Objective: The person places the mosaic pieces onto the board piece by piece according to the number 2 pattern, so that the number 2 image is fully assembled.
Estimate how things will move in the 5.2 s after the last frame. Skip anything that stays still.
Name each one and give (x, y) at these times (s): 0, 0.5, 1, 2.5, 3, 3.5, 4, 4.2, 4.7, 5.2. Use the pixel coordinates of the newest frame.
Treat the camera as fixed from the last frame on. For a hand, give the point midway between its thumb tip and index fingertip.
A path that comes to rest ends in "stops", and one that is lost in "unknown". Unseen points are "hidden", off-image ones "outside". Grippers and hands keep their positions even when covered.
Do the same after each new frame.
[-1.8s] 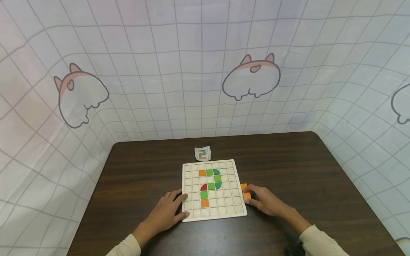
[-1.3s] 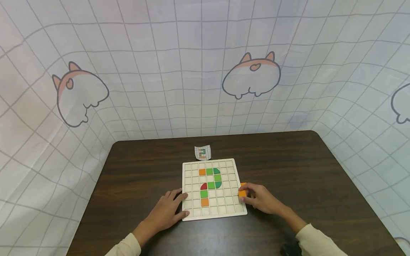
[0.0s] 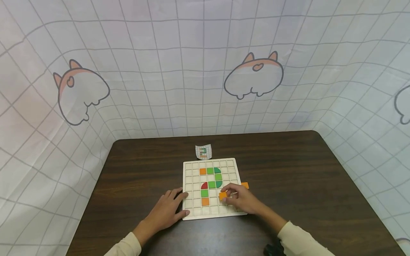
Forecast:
orange square mosaic tile: (223, 196) (217, 199) (215, 201) stops
right hand: (221, 194) (215, 197) (213, 198) (212, 199) (213, 199) (226, 190) (241, 184) stops

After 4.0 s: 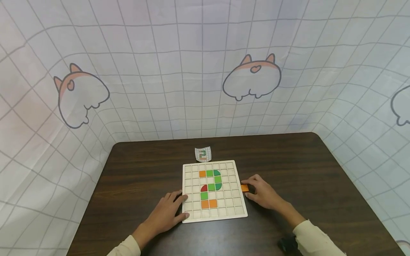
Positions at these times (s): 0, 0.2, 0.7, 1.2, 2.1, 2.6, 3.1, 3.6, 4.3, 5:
orange square mosaic tile: (245, 188) (244, 188) (244, 188) (245, 188) (247, 189) (248, 190) (244, 190) (238, 191) (227, 195) (223, 200)
right hand: (241, 186) (241, 185) (242, 186) (241, 187) (242, 188) (242, 188) (239, 189) (233, 191) (223, 195) (219, 199)

